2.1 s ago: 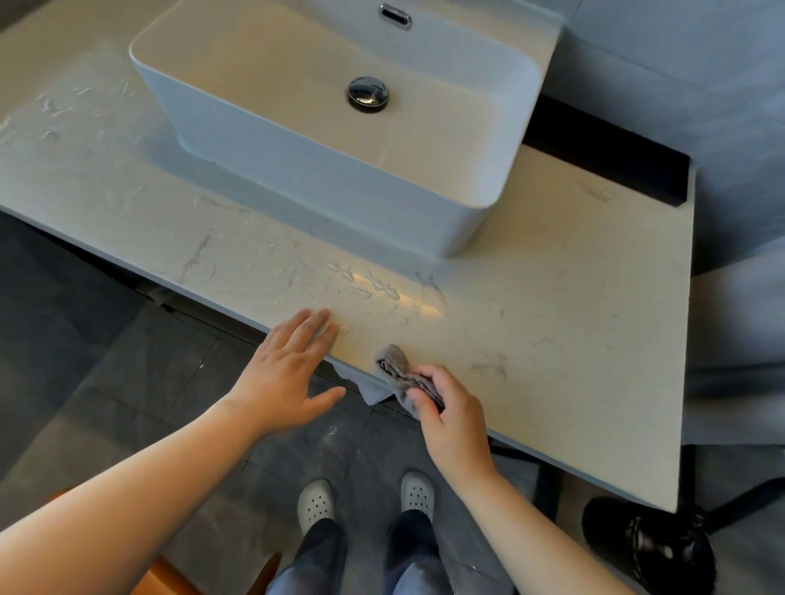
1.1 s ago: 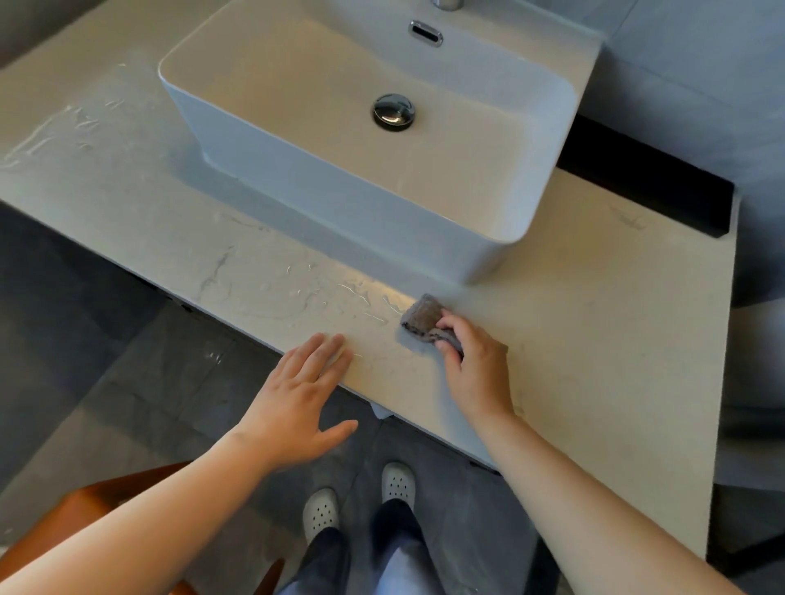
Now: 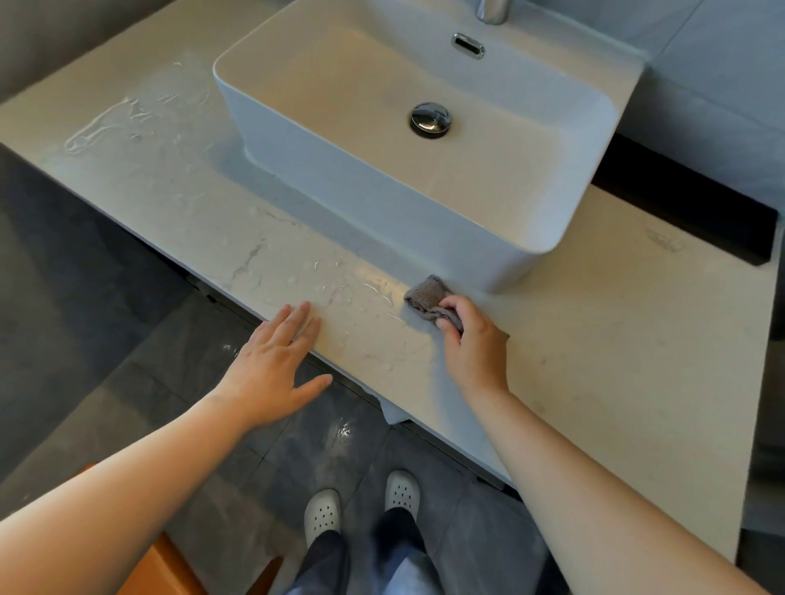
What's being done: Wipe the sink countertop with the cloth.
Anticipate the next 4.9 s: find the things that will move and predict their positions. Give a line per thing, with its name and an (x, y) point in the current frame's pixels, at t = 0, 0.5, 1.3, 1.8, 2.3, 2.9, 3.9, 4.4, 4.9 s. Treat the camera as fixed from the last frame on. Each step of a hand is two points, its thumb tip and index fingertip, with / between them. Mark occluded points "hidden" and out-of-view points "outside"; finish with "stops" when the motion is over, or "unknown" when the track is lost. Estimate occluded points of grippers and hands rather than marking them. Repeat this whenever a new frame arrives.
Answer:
gray cloth: (434, 304) (383, 391) (423, 279) (380, 316) (415, 269) (400, 265) (374, 275) (351, 238) (286, 322)
left hand: (332, 375)/(318, 311) (324, 369)/(319, 309) (336, 366)/(318, 308) (309, 338)/(291, 300) (267, 318)/(253, 268) (262, 318)/(256, 267) (256, 316)/(254, 264) (252, 312)/(254, 264) (230, 289)/(225, 254)
right hand: (444, 321)/(441, 307) (392, 395)/(383, 386) (434, 291)/(431, 280) (390, 332)/(387, 320) (423, 284)/(416, 271) (407, 276)/(407, 263) (381, 283)/(379, 270) (359, 247)/(359, 235) (297, 324)/(286, 314)

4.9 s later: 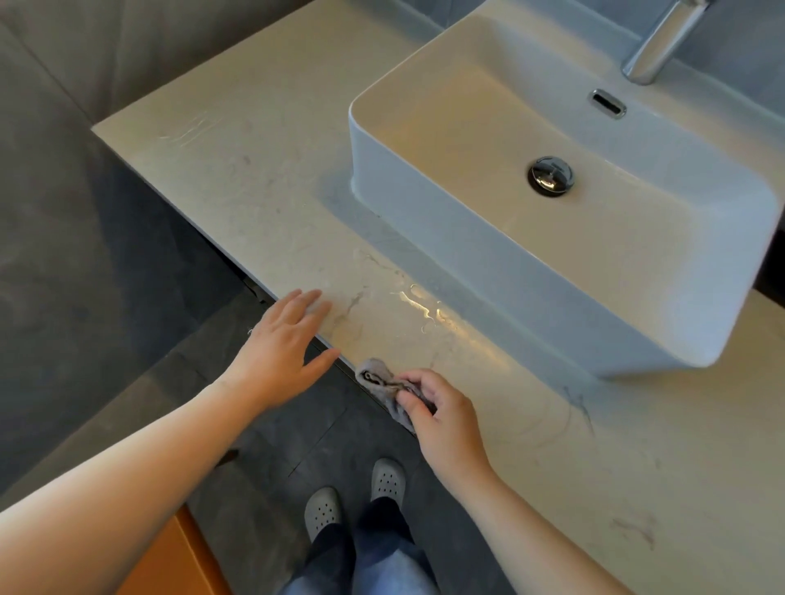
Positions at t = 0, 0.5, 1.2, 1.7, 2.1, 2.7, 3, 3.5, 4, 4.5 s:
gray cloth: (392, 390) (452, 289) (411, 291) (364, 362) (415, 287) (416, 265) (386, 281) (332, 310) (411, 267) (354, 247)
left hand: (340, 349)/(328, 300) (336, 337)/(313, 279) (340, 340)/(313, 280) (306, 327)/(311, 289) (300, 325)/(312, 286) (303, 327)/(310, 288) (301, 326)/(310, 289) (268, 290)/(264, 243) stops
right hand: (404, 393)/(393, 381) (465, 300)/(461, 284) (423, 303)/(420, 288) (376, 366)/(367, 351) (426, 275)/(419, 263) (419, 289)/(428, 265) (394, 303)/(398, 281) (347, 324)/(340, 305) (418, 285)/(424, 266) (363, 263)/(369, 243)

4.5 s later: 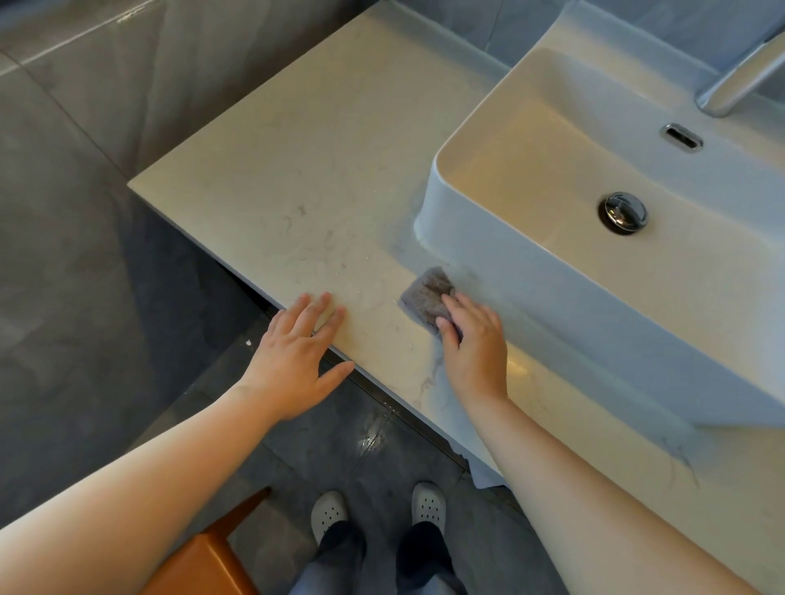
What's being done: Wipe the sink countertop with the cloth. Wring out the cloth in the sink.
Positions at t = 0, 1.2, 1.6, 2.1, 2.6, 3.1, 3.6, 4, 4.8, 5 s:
gray cloth: (430, 302) (419, 267) (364, 320) (416, 285) (358, 338) (455, 378) (733, 243) (766, 159) outside outside
left hand: (353, 361)/(341, 305) (341, 347)/(340, 307) (298, 309)/(277, 265) (298, 311)/(275, 264) (298, 311)/(275, 265) (364, 359)/(355, 310) (584, 318)/(550, 225) (736, 138)/(709, 180) outside outside
right hand: (443, 319)/(445, 296) (426, 284)/(433, 267) (379, 343)/(379, 317) (425, 303)/(428, 280) (375, 354)/(370, 327) (496, 365)/(486, 347) (754, 190)/(731, 188) outside outside outside

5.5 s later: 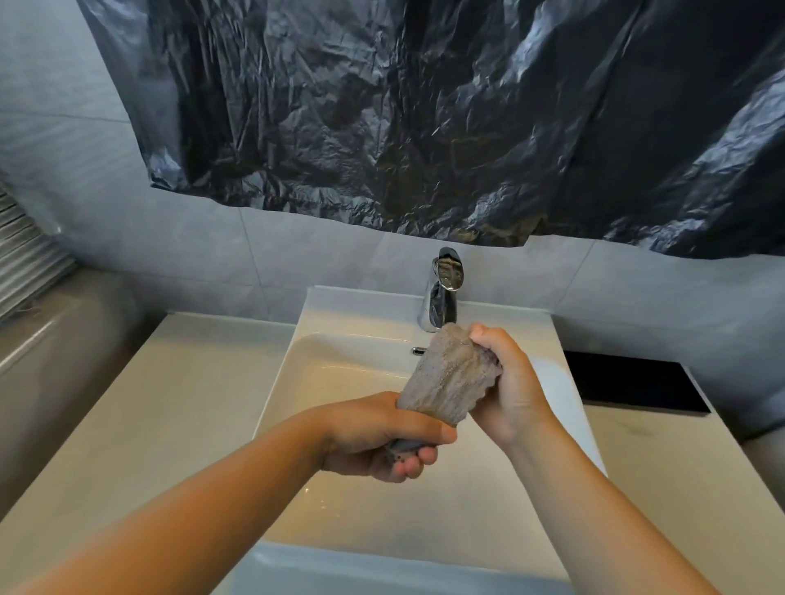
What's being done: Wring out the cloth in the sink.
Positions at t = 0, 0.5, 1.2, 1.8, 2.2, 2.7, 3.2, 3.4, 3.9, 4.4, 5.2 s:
gray cloth: (446, 383) (451, 417) (448, 411) (450, 441) (476, 435) (460, 448) (454, 473) (458, 450) (478, 445) (450, 456) (463, 436)
left hand: (456, 439)/(441, 440) (461, 450)/(432, 446) (451, 431)/(433, 452) (452, 457)/(432, 446) (473, 466)/(444, 476) (473, 507)/(439, 484) (439, 475)/(426, 461) (473, 485)/(445, 480) (488, 475)/(465, 491) (440, 481)/(430, 479) (477, 463)/(453, 467)
right hand: (465, 332)/(449, 332) (455, 330)/(472, 369) (501, 381)/(480, 351) (453, 409)/(456, 443) (505, 392)/(481, 375) (482, 385)/(458, 435) (455, 451)/(459, 485) (461, 396)/(456, 435) (505, 416)/(486, 385) (454, 414)/(461, 456) (480, 394)/(463, 383)

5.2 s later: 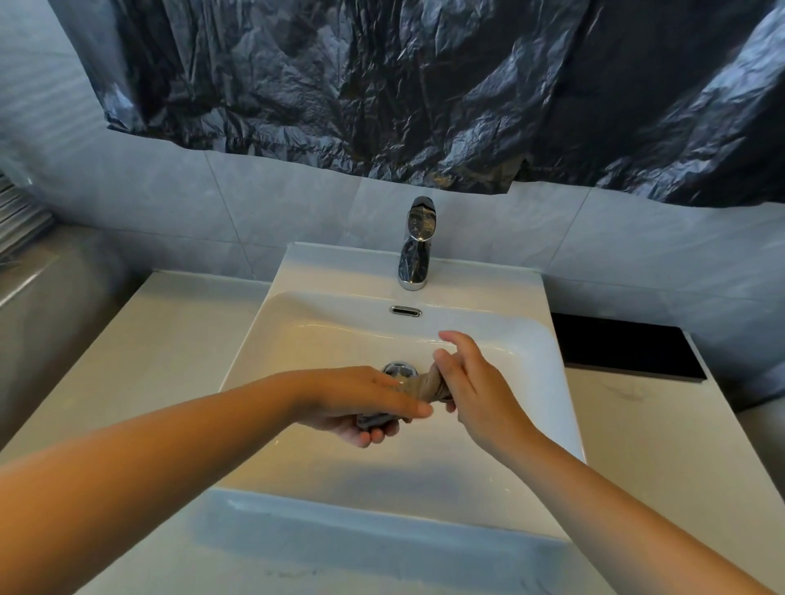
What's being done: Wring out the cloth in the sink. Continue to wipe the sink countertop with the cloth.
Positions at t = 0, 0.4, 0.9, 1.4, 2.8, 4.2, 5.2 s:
gray cloth: (421, 389) (426, 389) (414, 395) (426, 397) (209, 538) (338, 567) (191, 556)
left hand: (431, 415)/(409, 419) (427, 429)/(409, 428) (415, 413)/(388, 415) (439, 423)/(413, 419) (148, 533)/(209, 512) outside outside
right hand: (439, 347)/(428, 337) (451, 361)/(432, 353) (425, 362)/(443, 403) (437, 364)/(448, 395) (240, 456)/(232, 468) (332, 589)/(344, 573) (186, 574)/(198, 556)

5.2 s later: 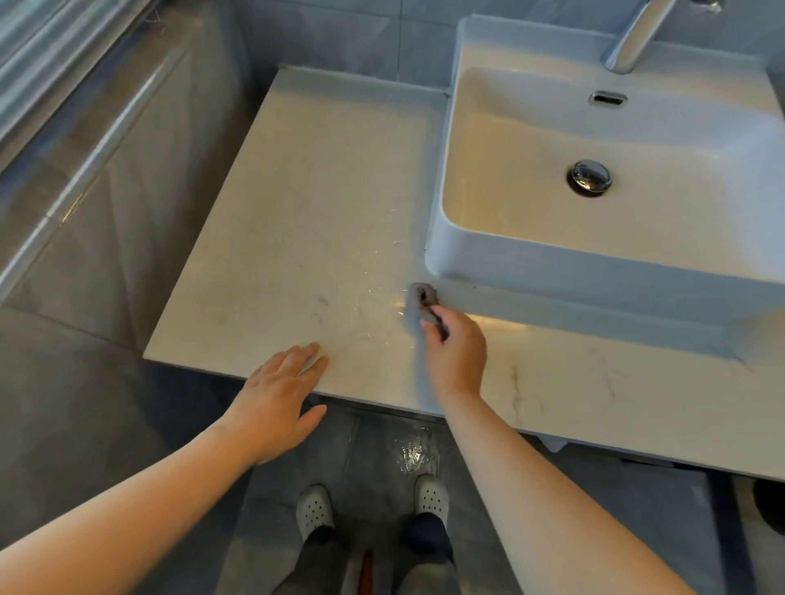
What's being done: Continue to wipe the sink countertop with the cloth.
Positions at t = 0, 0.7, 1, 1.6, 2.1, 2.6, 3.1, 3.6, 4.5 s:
gray cloth: (424, 308) (436, 378) (398, 373) (343, 291) (359, 112) (419, 69) (421, 93) (371, 117) (364, 106)
left hand: (330, 399)/(328, 344) (318, 402)/(325, 348) (286, 391)/(294, 347) (225, 346)/(232, 314) (234, 208)/(220, 188) (276, 144)/(255, 115) (284, 129)/(268, 112) stops
right hand: (426, 320)/(428, 310) (432, 394)/(438, 383) (417, 364)/(408, 359) (354, 287)/(352, 281) (369, 106)/(364, 103) (427, 73)/(428, 67) (430, 95)/(430, 97) (381, 114)/(374, 109) (367, 117)/(361, 116)

